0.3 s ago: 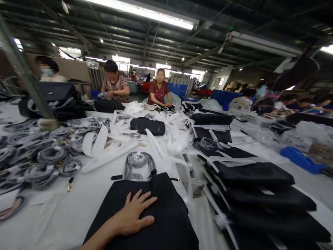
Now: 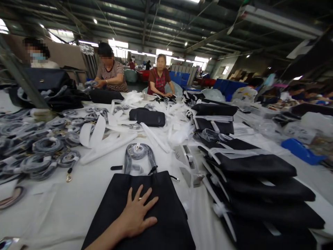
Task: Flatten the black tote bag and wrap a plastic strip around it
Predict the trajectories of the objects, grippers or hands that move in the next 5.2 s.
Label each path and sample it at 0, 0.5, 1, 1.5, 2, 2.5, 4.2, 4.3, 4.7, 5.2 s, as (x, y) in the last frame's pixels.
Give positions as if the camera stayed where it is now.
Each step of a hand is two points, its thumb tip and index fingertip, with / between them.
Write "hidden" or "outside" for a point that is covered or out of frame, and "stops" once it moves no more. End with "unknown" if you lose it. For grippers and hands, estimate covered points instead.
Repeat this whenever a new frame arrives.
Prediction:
black tote bag: (139, 214) (135, 207) (139, 220) (139, 220) (141, 221) (140, 211) (142, 207) (143, 208) (140, 218) (138, 221)
translucent plastic strip: (186, 207) (186, 207) (186, 207) (186, 207) (186, 207) outside (129, 217) (132, 216) (158, 213) (150, 224)
left hand: (156, 219)/(159, 197) (153, 220)/(155, 196) (156, 221)/(158, 200) (145, 215)/(152, 199) (119, 230)/(128, 212) (87, 218)/(86, 218) (156, 206)/(164, 193) (157, 204)/(164, 192) (161, 226)/(155, 190) (125, 229)/(133, 208)

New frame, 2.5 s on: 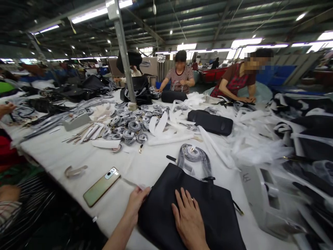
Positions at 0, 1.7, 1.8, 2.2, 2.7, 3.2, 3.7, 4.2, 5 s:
black tote bag: (190, 212) (189, 211) (190, 212) (190, 217) (186, 220) (191, 218) (186, 208) (184, 201) (182, 221)
translucent plastic strip: (134, 185) (189, 207) (191, 208) (228, 225) (219, 229) (207, 217) (120, 175) (115, 181) (159, 186)
left hand: (150, 187)/(148, 186) (217, 219)/(228, 212) (217, 218)/(228, 212) (216, 245)/(214, 203) (173, 216)/(183, 204) (176, 211)/(185, 201) (149, 185)/(153, 189) (144, 181)/(146, 194) (152, 191)/(148, 188)
right hand: (173, 205)/(175, 191) (174, 209)/(176, 191) (172, 209)/(176, 191) (171, 208)/(175, 191) (176, 214)/(178, 195) (179, 212)/(178, 196) (174, 206)/(178, 192) (176, 210)/(177, 193) (176, 216)/(178, 198)

